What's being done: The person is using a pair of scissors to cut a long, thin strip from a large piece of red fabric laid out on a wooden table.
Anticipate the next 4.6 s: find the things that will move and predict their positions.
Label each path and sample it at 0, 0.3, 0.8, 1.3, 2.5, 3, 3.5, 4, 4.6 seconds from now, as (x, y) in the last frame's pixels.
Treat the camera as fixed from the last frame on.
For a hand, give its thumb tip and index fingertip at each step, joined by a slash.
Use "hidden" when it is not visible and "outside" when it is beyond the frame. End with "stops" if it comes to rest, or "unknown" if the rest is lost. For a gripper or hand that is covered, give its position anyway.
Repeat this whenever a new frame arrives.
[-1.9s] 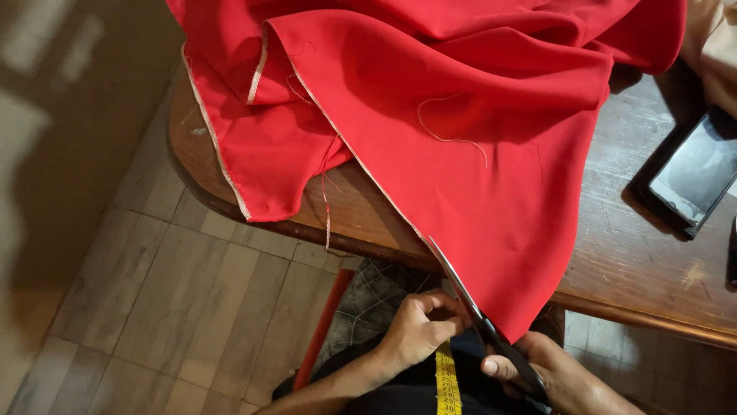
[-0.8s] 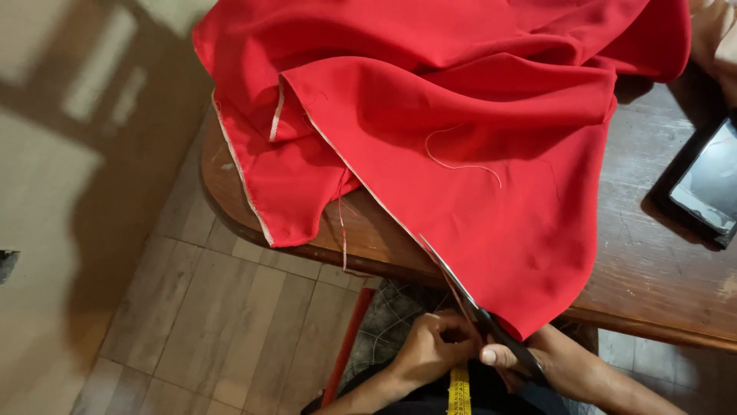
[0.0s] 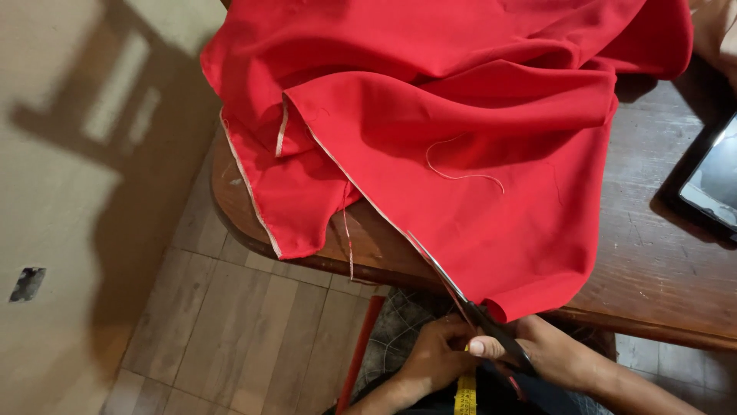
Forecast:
black-handled scissors: (474, 312) (473, 311) (463, 302) (461, 299) (444, 282) (434, 268) (429, 261) (425, 258) (406, 248)
large red fabric: (449, 136) (451, 136) (454, 133) (456, 130) (458, 125) (460, 122) stops
left hand: (482, 357)/(487, 343) (478, 357)/(485, 348) (487, 357)/(489, 346) (488, 354)/(489, 343) (488, 363)/(490, 360) (489, 366)/(489, 364) (493, 367)/(496, 363) (492, 364)/(496, 360) (477, 361)/(475, 356)
right hand: (470, 346)/(498, 361) (469, 346)/(497, 359) (458, 333)/(478, 344) (459, 332)/(472, 340) (438, 311)/(454, 323) (428, 295)/(455, 311) (420, 283)/(452, 310) (416, 282)/(452, 304) (397, 268)/(423, 292)

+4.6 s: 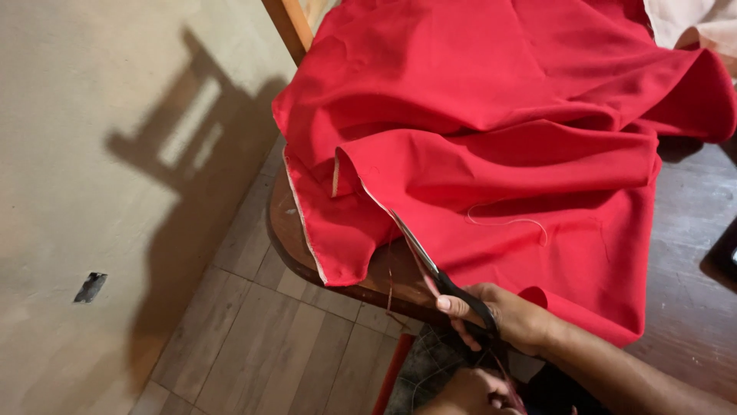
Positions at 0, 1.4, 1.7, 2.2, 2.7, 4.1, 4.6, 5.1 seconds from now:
black-handled scissors: (446, 285) (425, 276) (423, 273) (421, 274) (414, 266) (400, 260) (397, 262) (525, 325)
large red fabric: (501, 166) (487, 152) (488, 153) (490, 155) (493, 155) (488, 158) (486, 160) (474, 145)
left hand: (510, 411)/(508, 406) (397, 254)/(393, 231) (399, 253)/(396, 230) (395, 260)/(392, 233) (395, 264)/(388, 239) (382, 278)/(379, 248) (382, 288)/(380, 267) (330, 227)/(331, 220)
right hand: (437, 303)/(460, 329) (424, 298)/(439, 325) (421, 294)/(436, 315) (417, 296)/(437, 319) (408, 287)/(428, 307) (393, 280)/(410, 297) (391, 285)/(416, 310) (570, 300)/(578, 321)

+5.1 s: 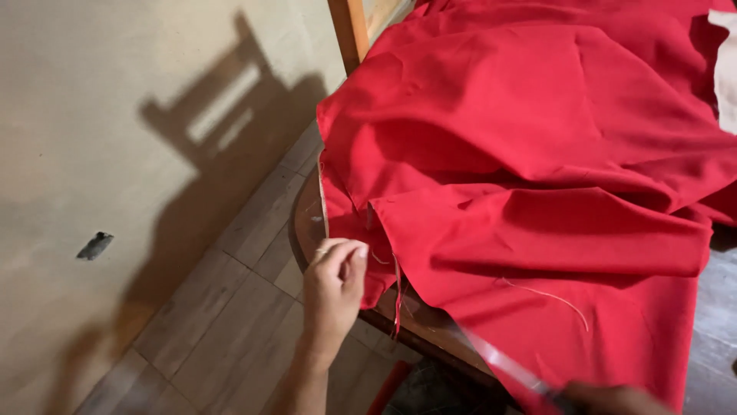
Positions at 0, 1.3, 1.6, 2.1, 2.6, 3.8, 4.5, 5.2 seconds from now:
black-handled scissors: (536, 385) outside outside outside outside outside outside (463, 402)
large red fabric: (533, 202) (532, 266) (527, 267) (530, 265) stops
left hand: (365, 253)/(366, 245) (449, 364)/(447, 369) (444, 366)/(445, 372) (446, 365)/(448, 370) (443, 367)/(446, 369) (443, 373)/(449, 374) (440, 370)/(443, 374) (435, 372)/(439, 375)
right hand: (588, 371)/(593, 395) outside outside outside outside outside outside outside

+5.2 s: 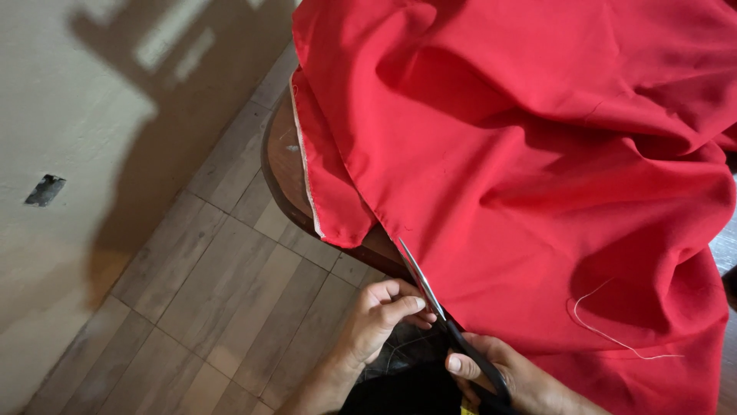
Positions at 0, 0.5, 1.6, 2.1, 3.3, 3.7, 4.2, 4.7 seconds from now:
black-handled scissors: (450, 327) (442, 318) (430, 306) (426, 303) (414, 290) (411, 286) (407, 285) (402, 275)
left hand: (423, 300)/(426, 303) (418, 302)/(420, 303) (413, 304)/(418, 304) (411, 307)/(416, 306) (411, 302)/(412, 306) (413, 302)/(413, 306) (412, 305)/(408, 313) (414, 300)/(411, 316)
right hand: (448, 361)/(443, 366) (445, 347)/(457, 382) (436, 333)/(451, 371) (431, 330)/(445, 366) (414, 314)/(428, 344) (412, 312)/(424, 337) (407, 309)/(431, 346) (401, 298)/(418, 332)

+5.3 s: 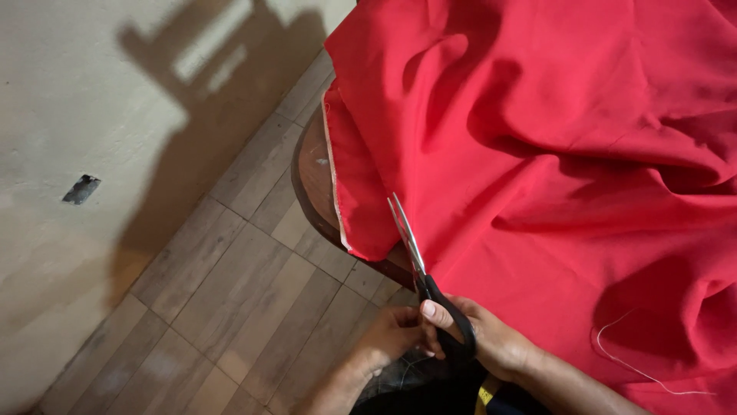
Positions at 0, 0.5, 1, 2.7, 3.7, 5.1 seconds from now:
black-handled scissors: (427, 285) (434, 306) (553, 379) outside outside (643, 409)
large red fabric: (555, 202) (554, 198) (564, 200) (630, 191) (616, 183) (614, 179)
left hand: (439, 322)/(438, 341) (428, 328)/(430, 330) (376, 227)/(380, 230) (605, 340)/(592, 333) (589, 333)/(581, 303) (576, 323)/(559, 294)
right hand: (425, 303)/(434, 342) (436, 330)/(445, 375) (532, 406)/(543, 395) outside outside outside

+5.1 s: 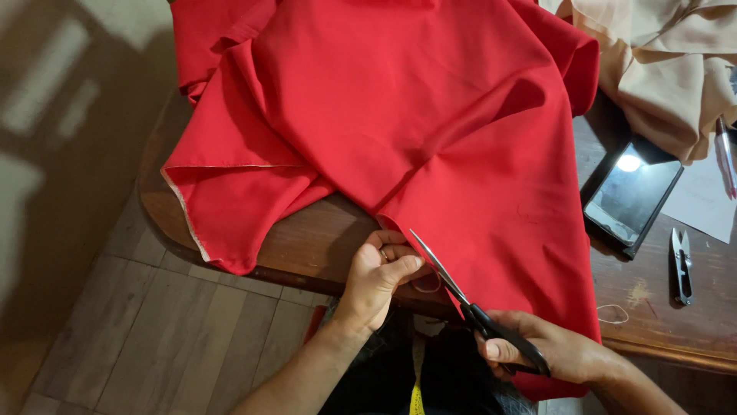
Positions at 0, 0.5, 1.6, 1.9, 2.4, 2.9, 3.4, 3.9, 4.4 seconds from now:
black-handled scissors: (474, 315) (474, 316) (466, 308) (463, 306) (456, 299) (459, 316) (456, 309) (457, 309) (447, 310)
large red fabric: (415, 127) (414, 129) (410, 131) (410, 130) (407, 127) (393, 122) (384, 122) (378, 126) (379, 126)
left hand: (419, 261)/(406, 241) (420, 261)/(408, 241) (421, 266)/(415, 242) (421, 267)/(415, 244) (421, 270)/(416, 247) (395, 256)/(391, 198) (377, 247)/(375, 212) (369, 240)/(367, 221) (367, 238)/(364, 221)
right hand: (484, 349)/(494, 359) (477, 355)/(490, 353) (461, 344)/(469, 342) (460, 344)/(478, 345) (454, 335)/(467, 338) (456, 356)/(478, 355) (448, 350)/(463, 345) (452, 349)/(454, 335) (448, 346)/(467, 348)

